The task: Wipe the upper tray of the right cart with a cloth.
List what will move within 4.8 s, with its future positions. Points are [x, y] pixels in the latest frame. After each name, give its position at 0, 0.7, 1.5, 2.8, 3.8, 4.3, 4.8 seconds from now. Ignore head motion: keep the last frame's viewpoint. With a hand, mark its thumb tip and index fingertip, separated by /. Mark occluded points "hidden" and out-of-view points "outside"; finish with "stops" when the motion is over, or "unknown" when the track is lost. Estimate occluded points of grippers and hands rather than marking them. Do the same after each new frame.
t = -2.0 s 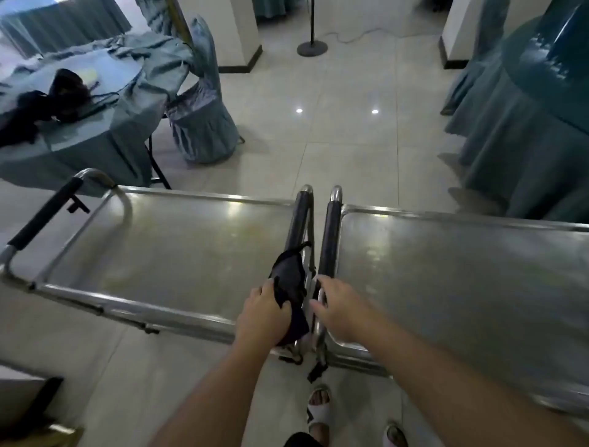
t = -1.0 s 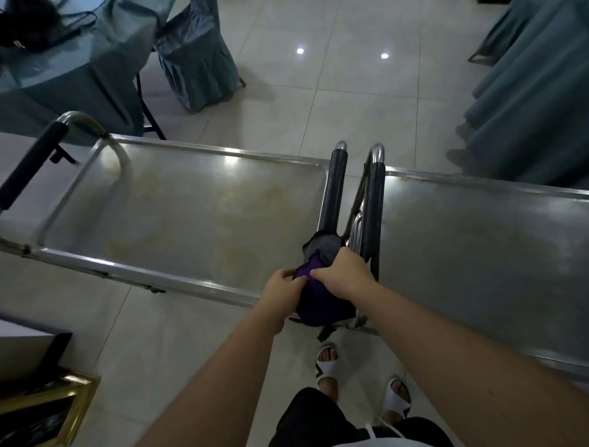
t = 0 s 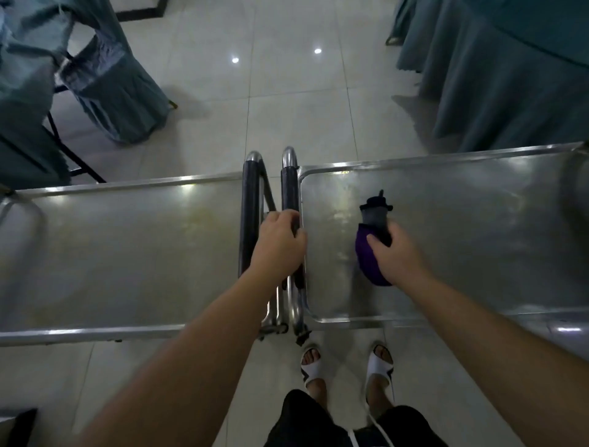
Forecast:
purple and grey cleaning cloth: [374, 243] [336, 296] [327, 185] [356, 232] [395, 304] [396, 202] [407, 226]
left hand: [303, 227]/[299, 213] [310, 204]/[297, 180] [308, 215]/[295, 187] [317, 207]/[298, 182] [319, 205]/[302, 185] [320, 207]/[302, 187] [324, 210]/[309, 185]
right hand: [369, 233]/[368, 225] [316, 311]/[311, 288] [304, 191]/[301, 175] [345, 243]/[336, 224] [386, 320]/[370, 298] [387, 205]/[375, 191] [395, 231]/[384, 217]

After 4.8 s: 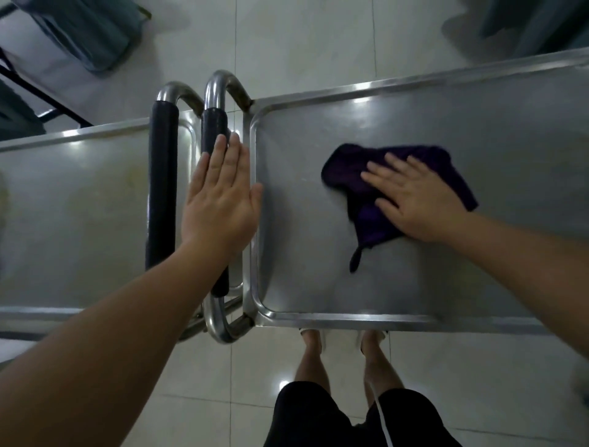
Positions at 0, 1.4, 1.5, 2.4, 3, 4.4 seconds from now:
purple and grey cleaning cloth: [398, 192] [467, 204] [476, 248] [295, 306] [470, 254] [314, 201]
left hand: [257, 181]/[237, 140] [253, 178]/[230, 144] [253, 179]/[230, 144] [250, 177]/[230, 142] [249, 176]/[230, 140] [245, 175]/[229, 138]
right hand: [378, 201]/[368, 176] [446, 212]/[434, 185] [455, 256]/[443, 226] [281, 325]/[280, 292] [437, 254]/[466, 227] [283, 204]/[303, 175]

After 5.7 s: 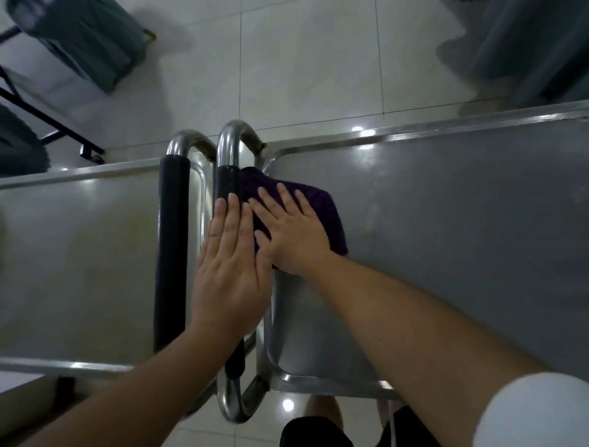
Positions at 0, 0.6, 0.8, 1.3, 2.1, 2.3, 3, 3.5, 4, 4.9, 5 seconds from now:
purple and grey cleaning cloth: [293, 215] [530, 140] [457, 142] [294, 188] [397, 353] [454, 354] [483, 350] outside outside outside outside
left hand: [260, 245]/[240, 204] [267, 245]/[244, 203] [264, 246]/[243, 203] [257, 242]/[238, 203] [275, 254]/[277, 221] [281, 267]/[294, 231] [418, 307]/[403, 267] [485, 274]/[464, 237] [429, 268]/[407, 235] stops
right hand: [259, 230]/[257, 199] [504, 118]/[533, 98] [434, 117]/[459, 102] [262, 200]/[264, 170] [370, 373]/[361, 332] [421, 365]/[418, 320] [453, 358]/[455, 314] outside outside outside outside

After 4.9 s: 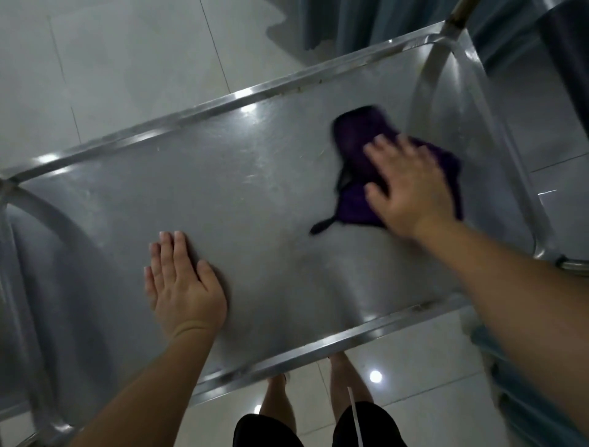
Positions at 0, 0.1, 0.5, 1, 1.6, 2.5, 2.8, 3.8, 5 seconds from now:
purple and grey cleaning cloth: [394, 170] [444, 151] [325, 211] [363, 112] [263, 158] [378, 98] [301, 137] [441, 63] [408, 101]
left hand: [197, 263]/[171, 235] [198, 263]/[171, 236] [197, 263]/[172, 236] [198, 264]/[173, 236] [197, 264]/[172, 237] [197, 260]/[172, 233] [240, 217]/[213, 188] [258, 219]/[230, 191] [258, 219]/[227, 189]
right hand: [370, 187]/[371, 149] [422, 160]/[433, 126] [300, 220]/[316, 183] [339, 125]/[342, 89] [240, 176]/[230, 141] [352, 93]/[375, 65] [268, 147]/[277, 112] [414, 52]/[424, 23] [382, 103]/[392, 70]

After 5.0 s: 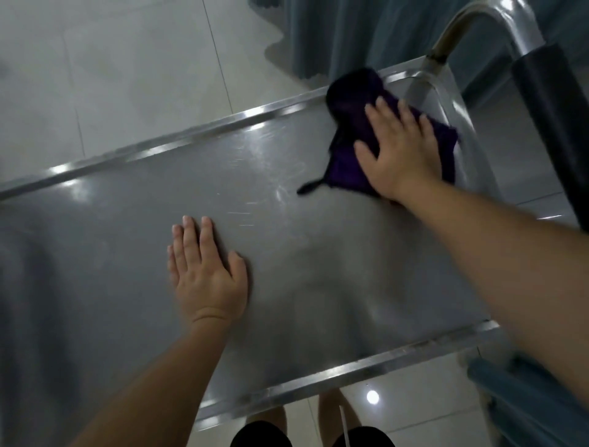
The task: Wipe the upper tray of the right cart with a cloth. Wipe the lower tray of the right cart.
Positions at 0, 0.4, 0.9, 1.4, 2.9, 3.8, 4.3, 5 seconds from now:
purple and grey cleaning cloth: [388, 138] [375, 143] [372, 330] [335, 275] [215, 170] [241, 400] outside outside
left hand: [228, 253]/[198, 220] [228, 251]/[200, 220] [229, 249]/[200, 219] [173, 269]/[155, 235] [162, 270]/[149, 233] [143, 332]/[146, 285] outside/[119, 394] outside
right hand: [360, 140]/[374, 105] [346, 151]/[359, 116] [351, 351]/[341, 302] [317, 291]/[303, 247] [182, 179]/[201, 144] [250, 433]/[210, 402] outside outside

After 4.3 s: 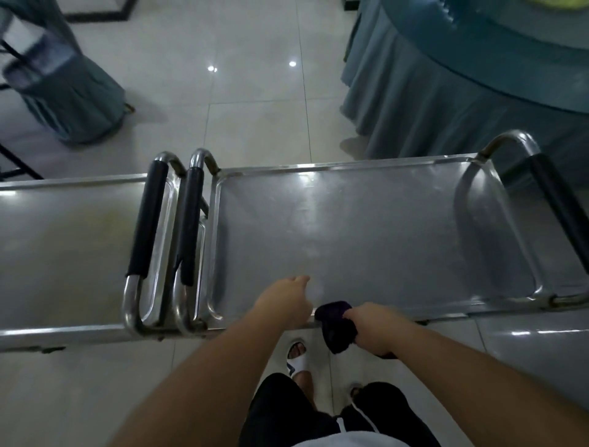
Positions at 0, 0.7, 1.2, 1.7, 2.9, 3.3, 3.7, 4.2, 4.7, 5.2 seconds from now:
purple and grey cleaning cloth: [342, 327] [388, 406] [329, 430] [282, 417] [245, 309] [257, 314] [331, 300] [251, 296] [294, 273] [255, 293]
left hand: [305, 301]/[306, 273] [336, 446]/[325, 401] outside/[242, 432] outside/[207, 416] [225, 318]/[226, 323] [224, 319]/[223, 321] [223, 317]/[219, 323] [222, 316]/[221, 325] [223, 318]/[222, 323] [222, 316]/[219, 327]
right hand: [356, 332]/[350, 326] [402, 411]/[393, 396] [343, 442]/[339, 426] [287, 427]/[287, 403] [244, 313]/[243, 295] [243, 322]/[240, 304] [317, 298]/[331, 286] [234, 299]/[234, 282] [281, 270]/[291, 257] [241, 300]/[239, 283]

